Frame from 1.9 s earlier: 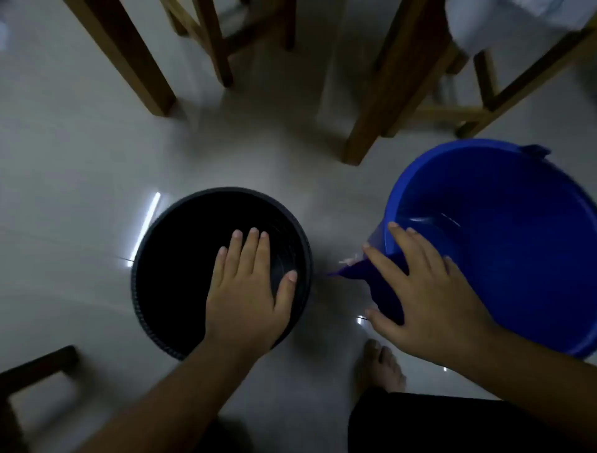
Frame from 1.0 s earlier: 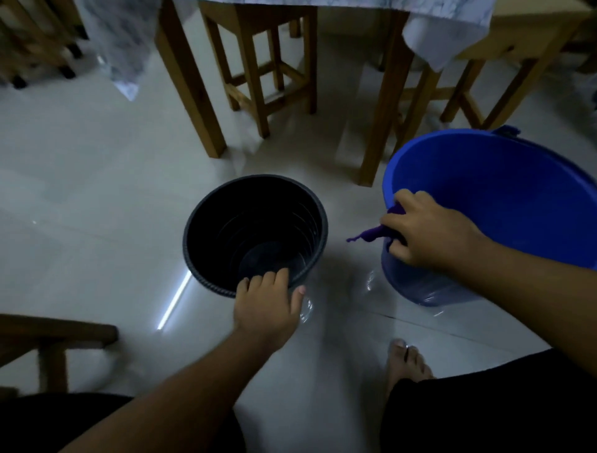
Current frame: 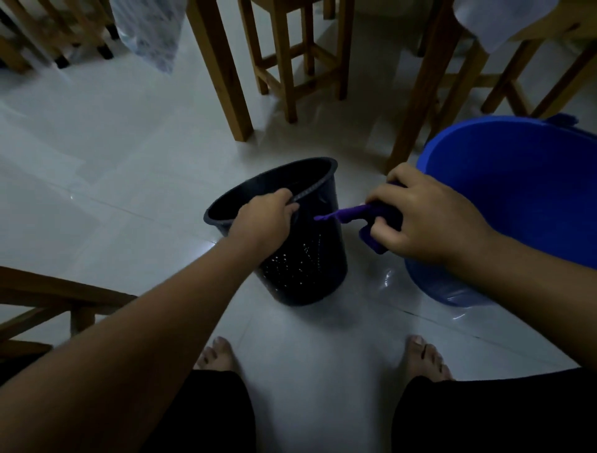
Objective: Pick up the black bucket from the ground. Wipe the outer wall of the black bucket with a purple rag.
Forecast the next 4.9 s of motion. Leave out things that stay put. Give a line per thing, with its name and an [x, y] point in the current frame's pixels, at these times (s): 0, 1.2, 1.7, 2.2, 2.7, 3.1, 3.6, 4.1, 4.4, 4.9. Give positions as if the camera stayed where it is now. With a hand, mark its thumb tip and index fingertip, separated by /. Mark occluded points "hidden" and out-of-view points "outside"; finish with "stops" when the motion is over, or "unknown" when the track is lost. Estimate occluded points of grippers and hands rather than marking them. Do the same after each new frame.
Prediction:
black plastic bucket: [287, 234] [308, 279] [309, 277] [298, 272] [296, 268] [296, 267] [294, 274] [291, 277] [293, 276] [302, 270]
purple rag: [375, 222] [330, 274] [330, 268] [312, 270] [309, 271] [307, 271] [297, 277] [295, 297] [293, 269] [297, 272]
left hand: [294, 201]/[283, 211] [299, 223]/[297, 210] [298, 229]/[298, 200] [289, 214]/[294, 190] [282, 219]/[281, 190] [286, 216]/[290, 191] [288, 212]/[295, 187] [270, 230]/[273, 205] [276, 222]/[281, 202] [294, 208]/[302, 190]
right hand: [371, 218]/[367, 198] [312, 304]/[312, 278] [316, 283]/[312, 258] [301, 292]/[292, 262] [302, 298]/[305, 250] [293, 299]/[291, 250] [293, 299]/[278, 252] [289, 330]/[270, 285] [287, 296]/[274, 254] [287, 299]/[274, 259]

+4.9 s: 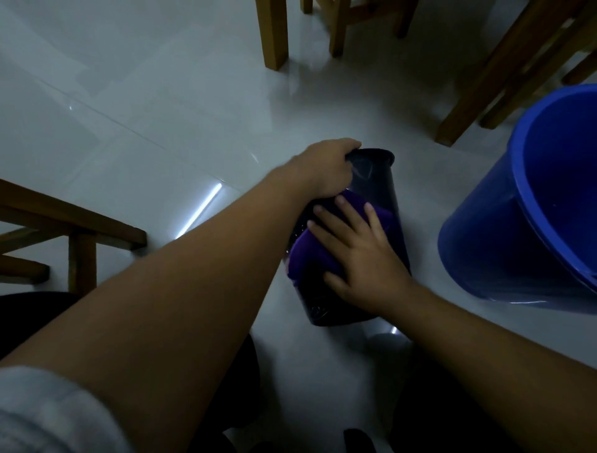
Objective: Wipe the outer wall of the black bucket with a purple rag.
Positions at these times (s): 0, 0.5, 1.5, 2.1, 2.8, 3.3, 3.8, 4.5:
black plastic bucket: [341, 237] [341, 234] [347, 230] [344, 224] [335, 233] [335, 232] [330, 232] [340, 217]
purple rag: [338, 239] [339, 268] [349, 247] [335, 263] [335, 208] [331, 226] [331, 236] [317, 252]
left hand: [346, 161]/[357, 140] [319, 166]/[339, 148] [312, 181]/[312, 165] [310, 162]/[325, 147] [321, 161]/[336, 144] [324, 158]/[343, 143] [324, 154]/[339, 138] [326, 152]/[335, 130]
right hand: [322, 268]/[312, 219] [331, 301]/[309, 254] [336, 283]/[324, 232] [329, 299]/[309, 251] [330, 235]/[336, 173] [324, 250]/[313, 201] [329, 261]/[315, 211] [313, 281]/[295, 238]

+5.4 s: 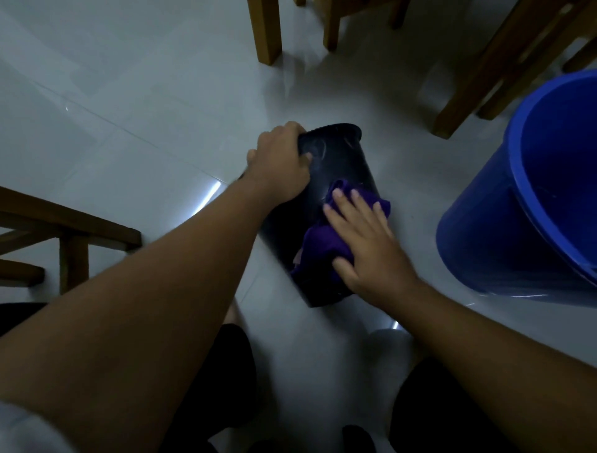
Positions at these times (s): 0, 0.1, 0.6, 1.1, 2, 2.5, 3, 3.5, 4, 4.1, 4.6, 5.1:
black plastic bucket: [315, 215] [321, 215] [317, 212] [310, 213] [317, 222] [318, 221] [314, 223] [311, 223] [309, 225] [309, 225] [321, 226] [318, 228]
purple rag: [338, 234] [338, 250] [346, 243] [344, 245] [314, 268] [308, 270] [311, 268] [305, 270] [317, 253] [309, 268] [340, 227] [317, 256]
left hand: [307, 154]/[303, 135] [314, 151]/[309, 124] [315, 155]/[307, 124] [323, 159]/[298, 135] [331, 160]/[307, 138] [337, 162]/[317, 137] [328, 154]/[306, 142] [322, 157]/[318, 141] [318, 157]/[302, 150] [317, 154]/[301, 151] [319, 152]/[308, 151] [331, 164]/[313, 147]
right hand: [334, 258]/[327, 203] [327, 285]/[311, 230] [341, 271]/[337, 212] [346, 266]/[341, 207] [316, 294]/[291, 241] [309, 301]/[284, 251] [314, 300]/[287, 247] [308, 302]/[282, 250] [318, 283]/[298, 228] [314, 296]/[287, 247] [336, 253]/[322, 198] [311, 288]/[296, 237]

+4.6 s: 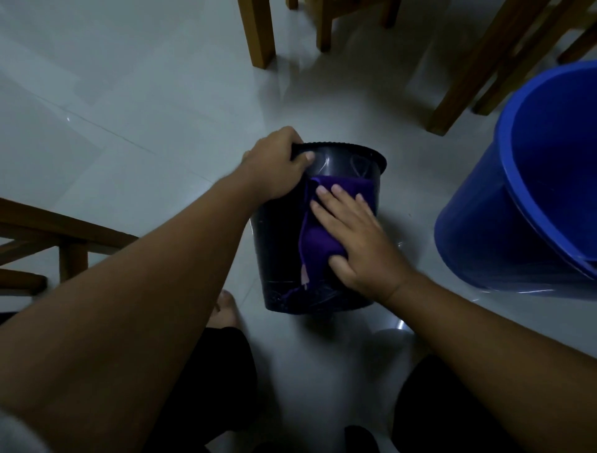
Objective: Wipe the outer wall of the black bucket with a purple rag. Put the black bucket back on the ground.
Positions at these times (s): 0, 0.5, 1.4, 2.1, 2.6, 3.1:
black plastic bucket: [315, 227] [313, 229] [317, 231] [329, 174] [335, 182] [338, 189]
purple rag: [334, 227] [312, 257] [364, 208] [510, 181] [485, 196] [484, 195]
left hand: [311, 153]/[300, 153] [323, 164]/[305, 148] [326, 157]/[316, 147] [354, 206]/[349, 199] [369, 249]/[386, 220] [377, 266]/[387, 236]
right hand: [331, 253]/[315, 198] [307, 289]/[291, 238] [376, 228]/[350, 179] [532, 195]/[552, 132] [482, 211]/[539, 152] [486, 198]/[534, 153]

